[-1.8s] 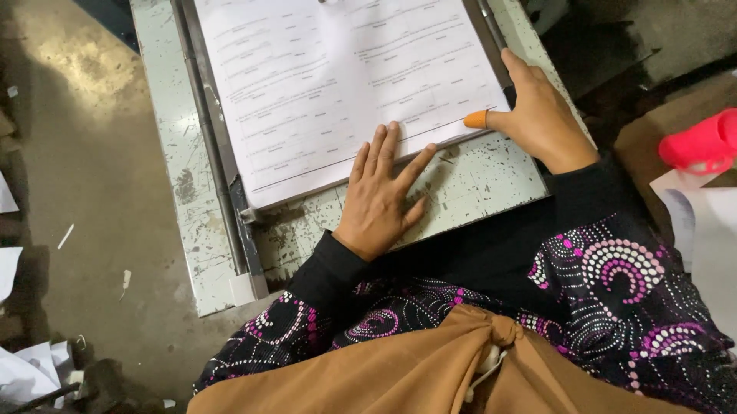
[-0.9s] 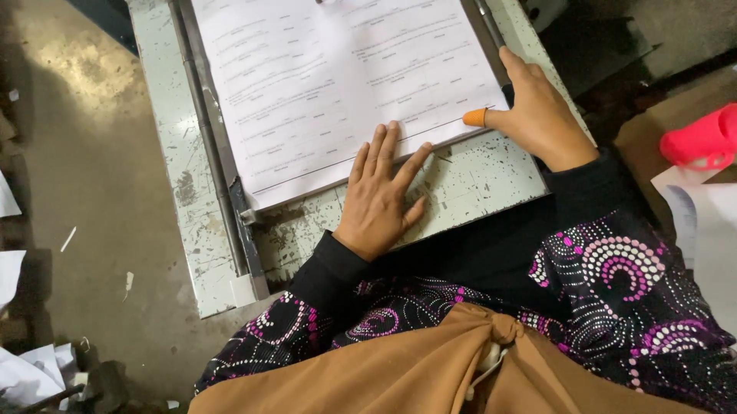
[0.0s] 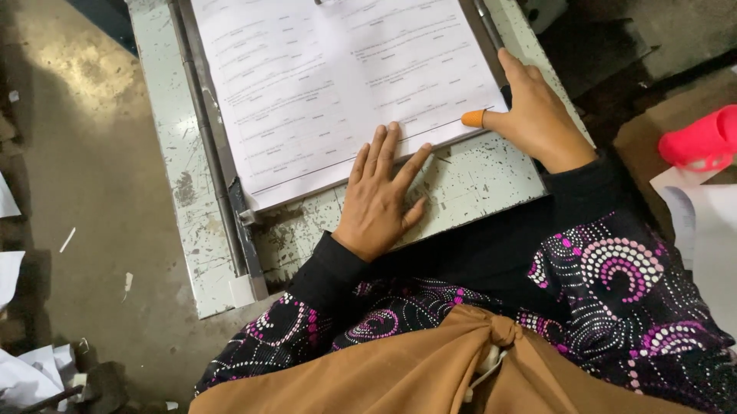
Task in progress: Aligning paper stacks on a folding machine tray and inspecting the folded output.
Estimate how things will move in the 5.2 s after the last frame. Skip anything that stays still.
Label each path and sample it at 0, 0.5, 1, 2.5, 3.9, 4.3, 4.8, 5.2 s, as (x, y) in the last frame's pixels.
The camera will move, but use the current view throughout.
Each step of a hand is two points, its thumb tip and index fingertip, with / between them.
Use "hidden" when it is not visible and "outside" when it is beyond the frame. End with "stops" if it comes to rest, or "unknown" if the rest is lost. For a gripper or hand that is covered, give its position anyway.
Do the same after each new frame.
stack of printed paper sheets: (341, 78) (343, 79) (398, 62) (399, 48) (350, 53) (351, 52) (351, 54) (345, 51)
left hand: (424, 196)/(429, 144) (428, 198)/(431, 146) (444, 206)/(436, 147) (434, 201)/(445, 150) (432, 199)/(428, 138) (432, 198)/(434, 142) (431, 198)/(436, 143) (423, 199)/(427, 145)
right hand: (467, 119)/(505, 48) (465, 118)/(509, 48) (455, 121)/(510, 52) (449, 123)/(501, 63) (462, 118)/(509, 48) (459, 118)/(507, 50) (454, 119)/(506, 51) (455, 113)/(501, 56)

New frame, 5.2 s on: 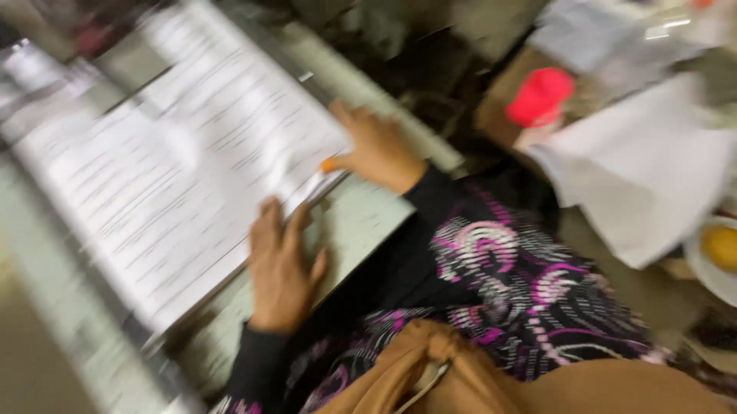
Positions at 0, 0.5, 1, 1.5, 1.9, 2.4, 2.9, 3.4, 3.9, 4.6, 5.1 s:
stack of printed paper sheets: (190, 155) (188, 161) (183, 161) (188, 163) (188, 163) (188, 164) stops

